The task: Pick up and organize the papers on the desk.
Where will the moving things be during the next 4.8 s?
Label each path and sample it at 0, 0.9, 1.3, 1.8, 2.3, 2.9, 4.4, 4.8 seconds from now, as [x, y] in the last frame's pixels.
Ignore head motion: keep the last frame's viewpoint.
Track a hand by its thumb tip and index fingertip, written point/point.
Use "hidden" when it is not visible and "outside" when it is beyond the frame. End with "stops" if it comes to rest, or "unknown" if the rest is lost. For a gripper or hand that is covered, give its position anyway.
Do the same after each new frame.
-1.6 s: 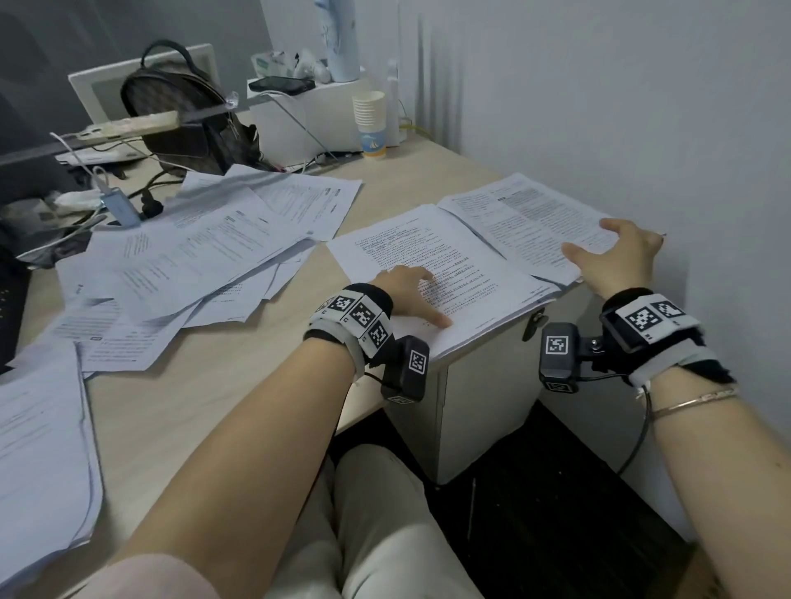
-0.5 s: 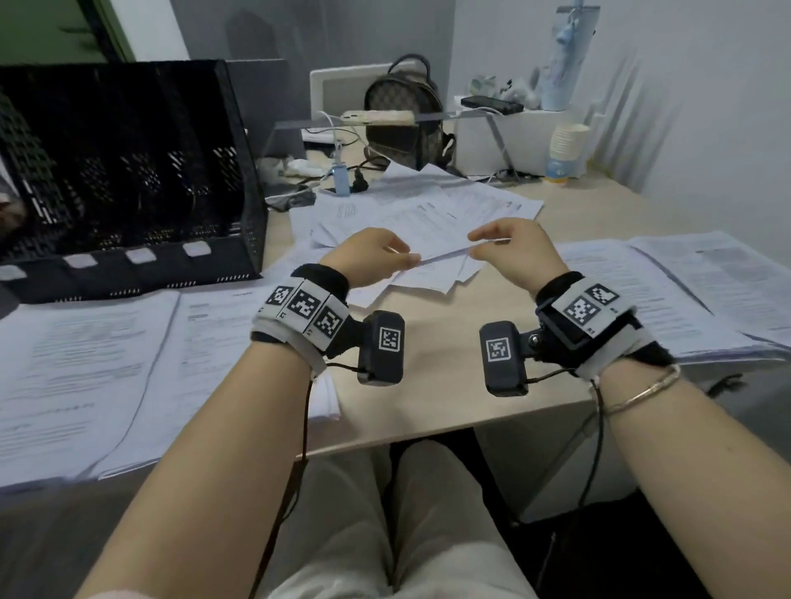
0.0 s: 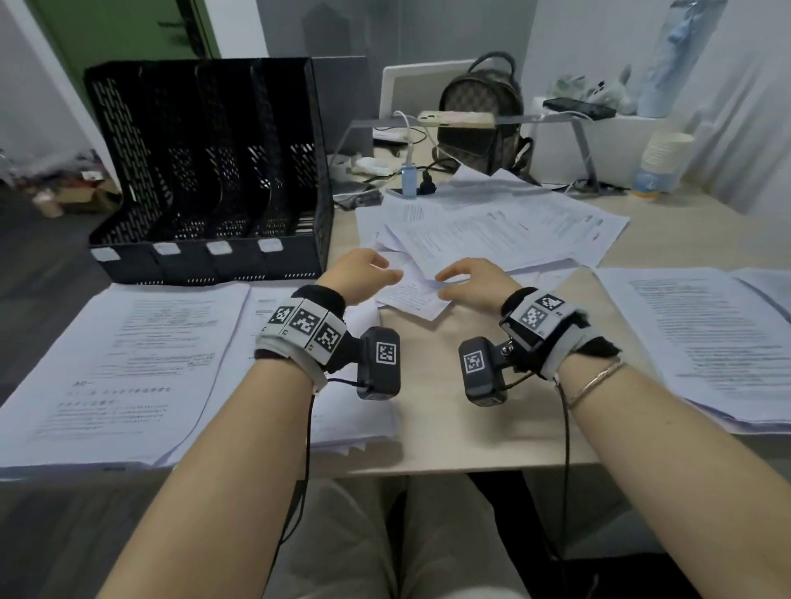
printed sheet with sparse text: [476, 241] [454, 260] [478, 275] [491, 201] [536, 209] [545, 228] [262, 337] [281, 395]
left hand: [403, 270]/[388, 262] [380, 237]/[369, 247] [404, 306]/[425, 297] [398, 270]/[420, 230] [438, 283]/[452, 256] [437, 290]/[457, 262] [167, 377]/[208, 331] [232, 357]/[227, 330]
right hand: [440, 292]/[435, 280] [507, 268]/[500, 248] [561, 290]/[539, 292] [561, 277]/[568, 267] [603, 290]/[592, 285] [616, 308]/[607, 302] [374, 335]/[371, 334] [390, 382]/[389, 377]

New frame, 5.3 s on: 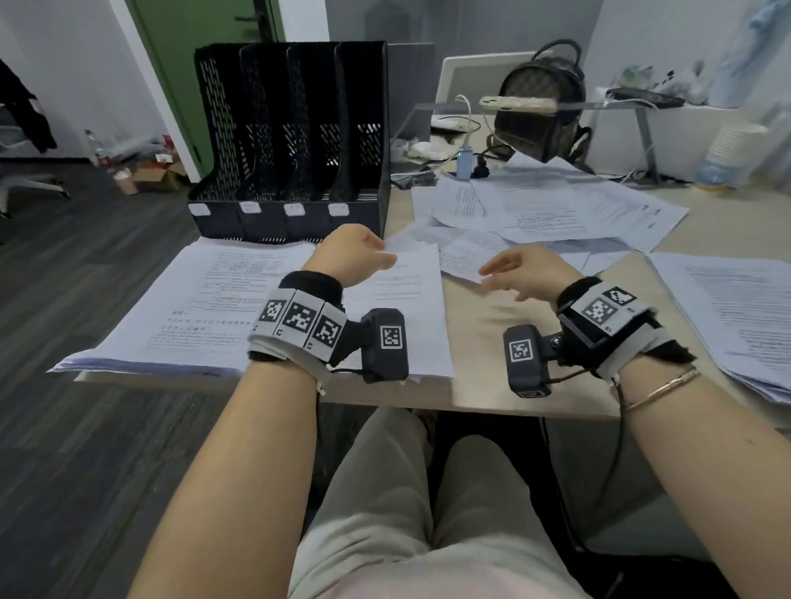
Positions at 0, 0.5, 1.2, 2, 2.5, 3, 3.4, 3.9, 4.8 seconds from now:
printed sheet with dense paragraphs: [562, 207] [562, 207] [528, 204] [480, 178] [443, 147] [474, 160] [517, 141] [572, 199] [542, 219]
left hand: [394, 252]/[385, 242] [476, 248]/[463, 229] [492, 232]/[484, 207] [422, 232]/[433, 200] [400, 232]/[404, 194] [426, 241]/[436, 201] [440, 239]/[454, 194] [479, 270]/[500, 241] [459, 289]/[491, 258]
right hand: [481, 281]/[478, 273] [517, 259]/[517, 248] [527, 238]/[538, 227] [569, 252]/[563, 247] [546, 272]/[550, 270] [626, 288]/[631, 289] [618, 256]/[628, 242] [629, 245]/[640, 203] [628, 299]/[596, 261]

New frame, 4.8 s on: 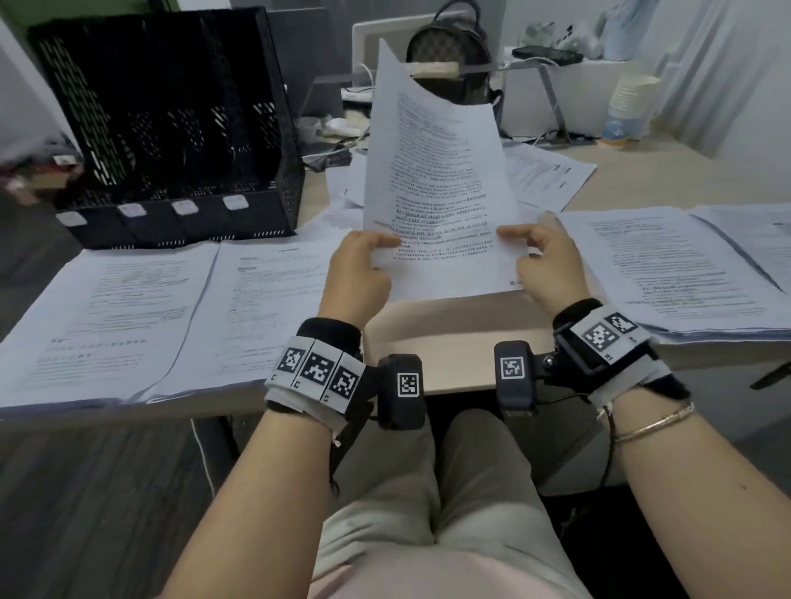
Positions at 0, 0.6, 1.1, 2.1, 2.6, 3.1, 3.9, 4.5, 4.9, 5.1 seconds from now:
printed sheet with dense paragraphs: [439, 191] [424, 171] [521, 142] [672, 256] stops
printed sheet with table and large heading: [473, 190] [473, 190] [473, 190] [473, 190] [473, 190] [473, 190] [454, 193] [513, 241] [530, 256] [551, 204]
left hand: [363, 274]/[394, 237] [389, 239]/[402, 201] [504, 215]/[510, 168] [680, 271]/[668, 255] [587, 243]/[587, 237] [454, 213]/[456, 207] [397, 229]/[382, 214] [443, 270]/[445, 244] [437, 260]/[467, 253] [417, 224]/[456, 202]
right hand: [531, 263]/[499, 228] [573, 248]/[556, 223] [634, 225]/[638, 190] [771, 304]/[784, 277] [718, 247]/[708, 222] [525, 238]/[519, 232] [502, 245]/[500, 238] [503, 281]/[509, 300] [526, 282]/[524, 286] [538, 266]/[536, 248]

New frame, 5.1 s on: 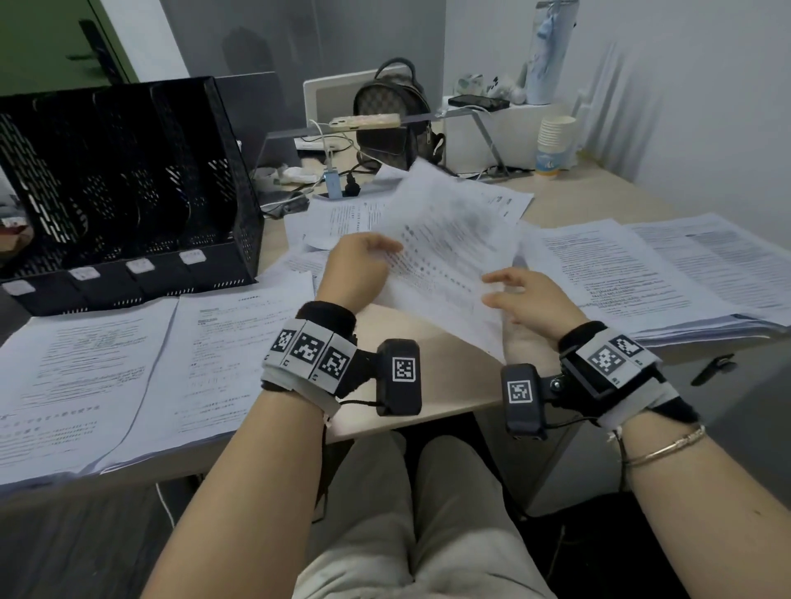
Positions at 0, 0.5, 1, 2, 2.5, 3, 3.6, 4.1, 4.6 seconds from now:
printed sheet with table and large heading: [451, 253] [444, 158] [473, 177] [511, 187] [466, 213] [396, 247] [224, 220] [103, 263] [67, 341]
left hand: [366, 266]/[400, 243] [364, 235]/[381, 200] [415, 255]/[417, 221] [426, 269]/[449, 234] [389, 275]/[402, 238] [324, 299]/[342, 257] [151, 313]/[153, 258] outside outside
right hand: [482, 294]/[480, 277] [507, 253]/[498, 243] [516, 268]/[513, 227] [553, 277]/[558, 247] [523, 301]/[524, 264] [464, 295]/[468, 258] [320, 269]/[318, 211] [180, 290]/[162, 270] [132, 368]/[132, 345]

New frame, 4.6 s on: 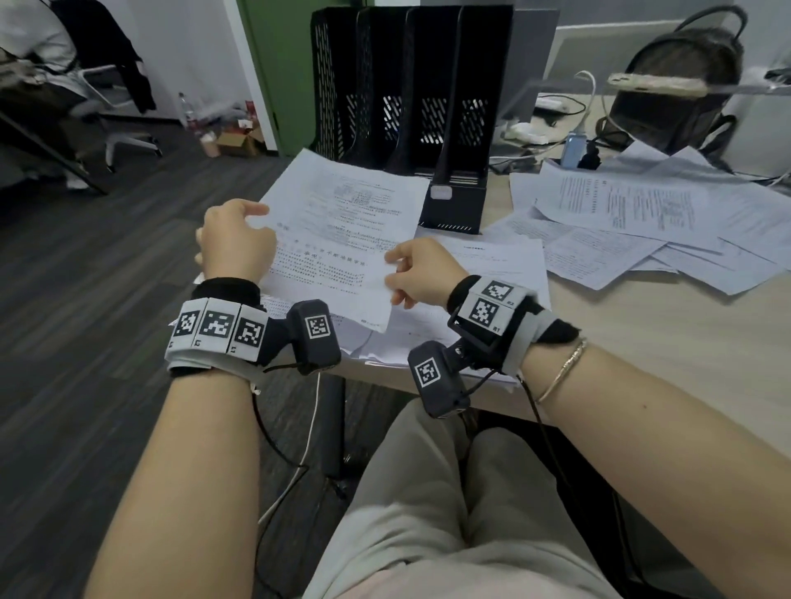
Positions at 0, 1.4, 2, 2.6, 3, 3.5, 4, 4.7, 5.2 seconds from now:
printed sheet with table and large heading: [336, 237] [313, 275] stops
two-column sheet with black scribble: [596, 254] [596, 254] [616, 214] [655, 261] [604, 245] [557, 95] [661, 173] [774, 160] [762, 230]
left hand: [255, 236]/[268, 209] [525, 219]/[523, 212] [581, 210]/[569, 163] [580, 215]/[574, 260] [509, 237]/[532, 231] [447, 201]/[471, 158] [528, 148]/[572, 126] [647, 156]/[675, 106] [641, 251]/[684, 218]
right hand: [391, 280]/[389, 260] [583, 296]/[572, 291] [663, 251]/[669, 229] [766, 258]/[767, 300] [725, 276]/[710, 288] [705, 243]/[695, 248] [756, 186]/outside outside outside

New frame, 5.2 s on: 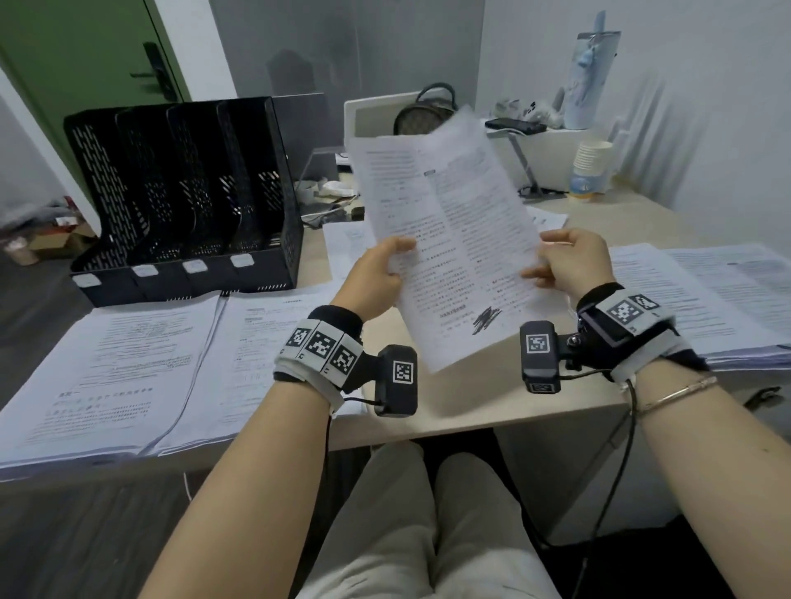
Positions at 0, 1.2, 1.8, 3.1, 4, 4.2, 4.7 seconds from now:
two-column sheet with black scribble: [455, 241] [665, 174] outside [655, 246] stops
printed sheet with short text blocks: [429, 233] [429, 233] [429, 233] [429, 233] [429, 233] [429, 233] [409, 250]
left hand: [388, 275]/[412, 243] [615, 226]/[618, 186] [681, 321]/[671, 303] [515, 275]/[496, 252] [379, 307]/[358, 272] [387, 285]/[360, 255] [335, 255]/[343, 239]
right hand: [539, 246]/[540, 238] [721, 271]/[717, 261] outside [564, 234]/[563, 224] [415, 300]/[428, 279] [421, 310]/[427, 297] [430, 302]/[429, 293]

